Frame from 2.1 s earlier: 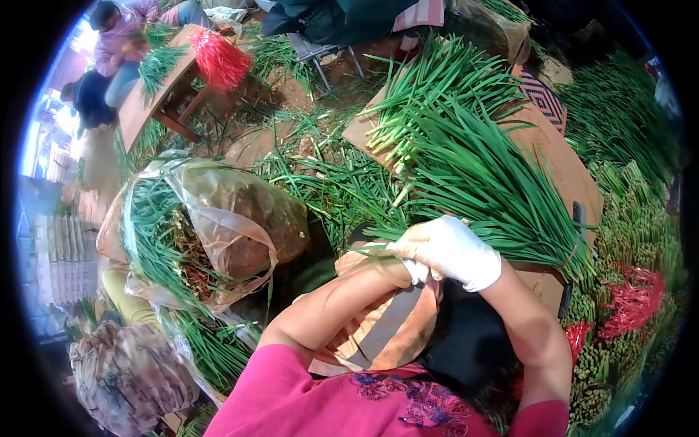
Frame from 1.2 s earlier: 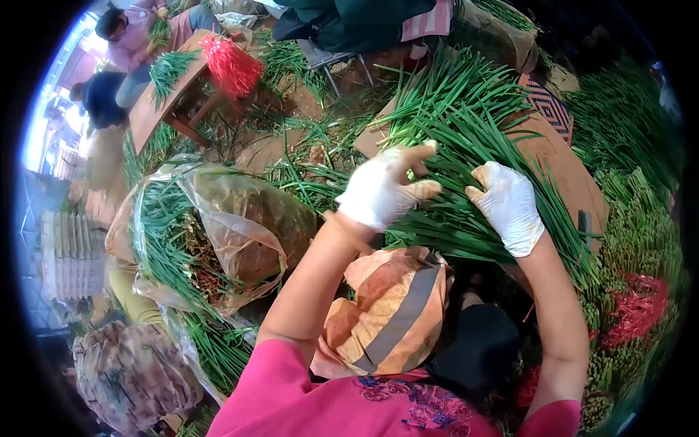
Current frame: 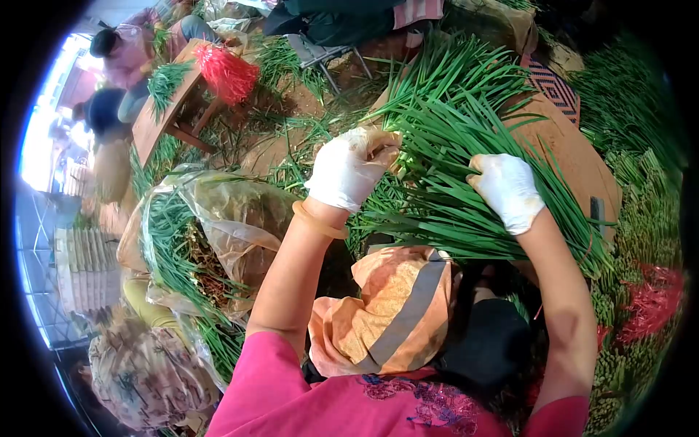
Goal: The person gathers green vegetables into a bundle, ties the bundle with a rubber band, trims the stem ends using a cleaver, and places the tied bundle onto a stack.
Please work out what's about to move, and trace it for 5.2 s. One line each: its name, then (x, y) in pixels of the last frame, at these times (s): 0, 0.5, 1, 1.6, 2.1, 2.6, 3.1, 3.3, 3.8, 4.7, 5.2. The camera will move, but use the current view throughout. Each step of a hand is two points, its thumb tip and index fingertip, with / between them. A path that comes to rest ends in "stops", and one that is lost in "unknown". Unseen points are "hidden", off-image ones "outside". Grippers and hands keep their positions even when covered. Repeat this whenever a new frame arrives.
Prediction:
tied bundle of green vegetables: (489, 194) (499, 201) (495, 200) (499, 199) (495, 198) (516, 207) (524, 233) (522, 227) (528, 227) (568, 262) (546, 233)
left hand: (387, 151)/(392, 139) (450, 165)/(474, 124) (347, 181)/(346, 183) (461, 174)/(460, 170) (348, 111)/(351, 130) (366, 167)/(374, 139) (505, 203)/(518, 177) (500, 139)/(504, 131) (493, 149)/(501, 138) (588, 210)/(632, 174) (572, 271)/(605, 228)
right hand: (473, 179)/(476, 168) (488, 199)/(500, 195) (498, 250)/(507, 236) (526, 232)/(542, 229) (515, 244)/(524, 234) (540, 240)/(554, 199) (523, 275)/(517, 267) (524, 284)/(517, 276) (519, 287)/(515, 278) (542, 320)/(547, 299) (573, 320)/(582, 309)

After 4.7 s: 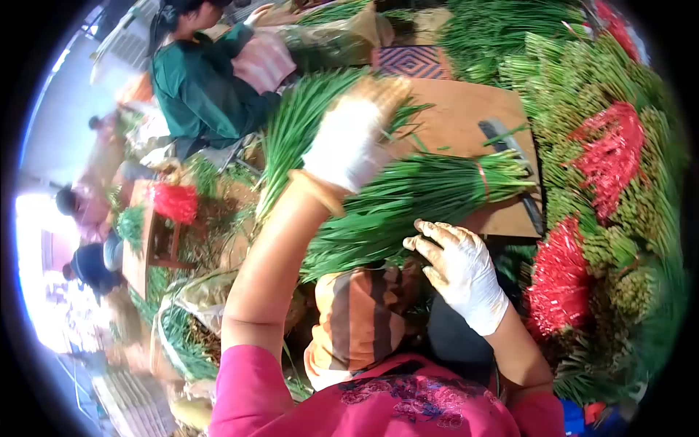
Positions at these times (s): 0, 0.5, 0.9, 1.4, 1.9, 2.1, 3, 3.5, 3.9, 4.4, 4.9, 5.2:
tied bundle of green vegetables: (417, 199) (418, 187) (407, 193) (406, 207) (404, 204) (398, 192) (394, 190) (399, 190) (407, 186) (457, 298) hidden hidden
cleaver: (510, 153) (510, 153) (510, 153) (510, 153) (511, 167) (507, 159) (519, 197) (506, 205) (512, 170) stops
left hand: (401, 148)/(409, 86) (471, 198)/(482, 139) (459, 226)/(476, 155) (463, 235)/(479, 160) (492, 233)/(492, 160) (494, 214)/(483, 163) (498, 204)/(484, 177) (497, 204)/(488, 176) (505, 199)/(492, 155) unknown
right hand: (431, 259)/(416, 240) (515, 237)/(515, 222) (531, 183)/(538, 167) (550, 128)/(555, 136) (533, 194)/(539, 184) (525, 192)/(528, 184) (535, 241)/(536, 244) (509, 242)/(510, 247) (533, 197)/(545, 172) (389, 309)/(493, 164) unknown

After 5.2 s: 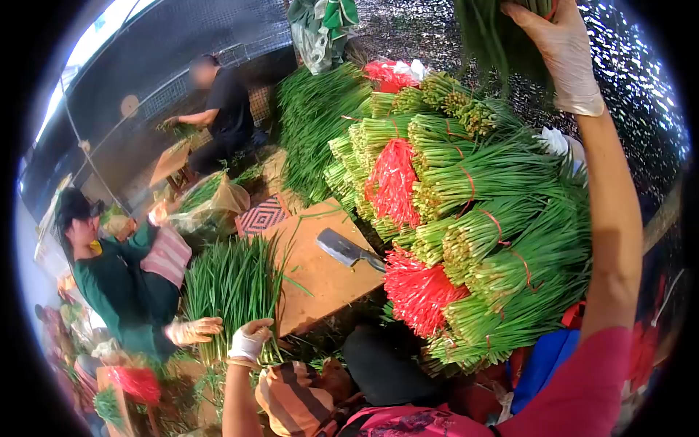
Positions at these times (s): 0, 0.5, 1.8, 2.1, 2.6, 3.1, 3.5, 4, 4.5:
tied bundle of green vegetables: (508, 27) (488, 143) hidden hidden hidden hidden hidden hidden hidden
bunch of long green vegetables: (232, 295) (232, 295) (232, 295) (231, 303) (260, 300) (269, 294) (267, 303) (274, 303) (272, 302)
left hand: (266, 330)/(270, 322) (270, 369)/(267, 360) (190, 332)/(182, 326) (205, 316)/(195, 314) (252, 315)/(243, 309) (269, 314)/(266, 318) (244, 331)/(244, 336) (276, 330)/(244, 308) (253, 329)/(230, 319)
right hand: (508, 11)/outside (507, 170)/(488, 133) (303, 290)/(304, 289) (269, 294)/(278, 302) (280, 299)/(295, 285) (282, 294)/(298, 297) (304, 301)/(314, 300) (293, 372)/(295, 372) (195, 326)/(177, 309)

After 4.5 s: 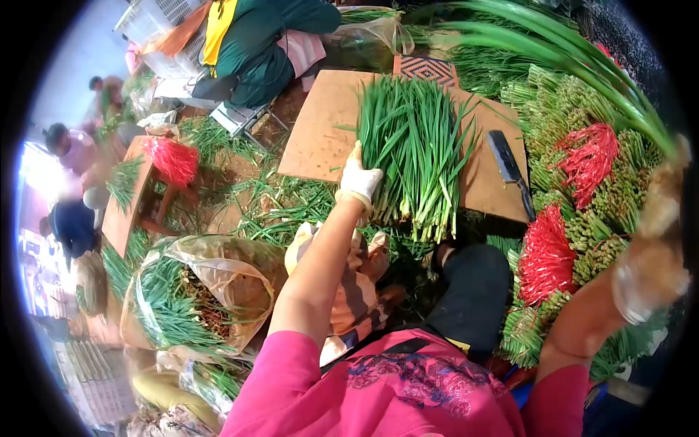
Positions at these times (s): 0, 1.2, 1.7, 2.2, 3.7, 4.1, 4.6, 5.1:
left hand: (370, 168)/(352, 141) (433, 189)/(415, 134) (381, 168)/(369, 131) (393, 163)/(398, 130) (434, 187)/(452, 181) (436, 184)/(451, 178) (438, 174)/(448, 165) (347, 131)/(356, 129)

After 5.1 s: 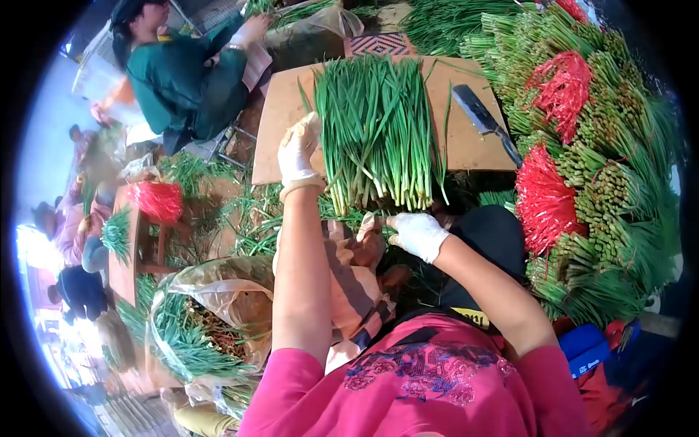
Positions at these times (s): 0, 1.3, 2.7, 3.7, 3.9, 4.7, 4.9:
left hand: (300, 124)/(309, 119) (520, 238)/(516, 234) (328, 190)/(331, 189) (321, 160)/(321, 159) (341, 148)/(324, 144) (353, 166)/(331, 147) (343, 153)/(327, 134)
right hand: (394, 239)/(390, 226) (559, 323)/(555, 316) (448, 172)/(450, 171) (355, 157)/(359, 150) (352, 150)/(357, 147) (372, 86)/(372, 89) (405, 144)/(401, 142)

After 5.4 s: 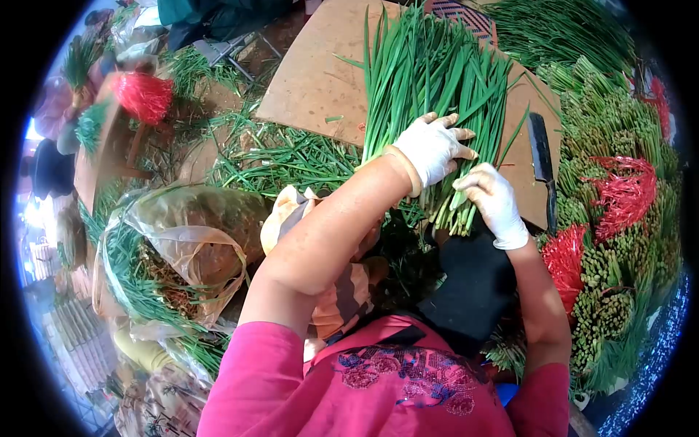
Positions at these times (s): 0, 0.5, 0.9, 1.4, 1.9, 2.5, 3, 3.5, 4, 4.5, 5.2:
red tie band: hidden hidden hidden hidden hidden (506, 180) (489, 170) (493, 175) (379, 116) (381, 123) (383, 126)
single green leaf: hidden (521, 148) (595, 281) hidden hidden hidden hidden hidden hidden hidden hidden
left hand: (451, 165)/(471, 155) (444, 156)/(458, 152) (442, 133)/(461, 123) (350, 99)/(352, 90) (358, 126)/(359, 124) (361, 125)/(359, 129) (370, 125)/(368, 126) (379, 128)/(378, 130) (390, 127)/(386, 128) (370, 122)/(369, 120) (375, 126)/(372, 118)
right hand: (467, 188)/(463, 185) (569, 170)/(567, 164) (649, 311)/(661, 288) (529, 248)/(525, 231) (537, 196)/(535, 190) (514, 188)/(517, 187) (493, 167)/(490, 154) (495, 177)/(496, 174) (385, 116)/(385, 114) (386, 120)/(390, 115) (390, 124)/(393, 122)

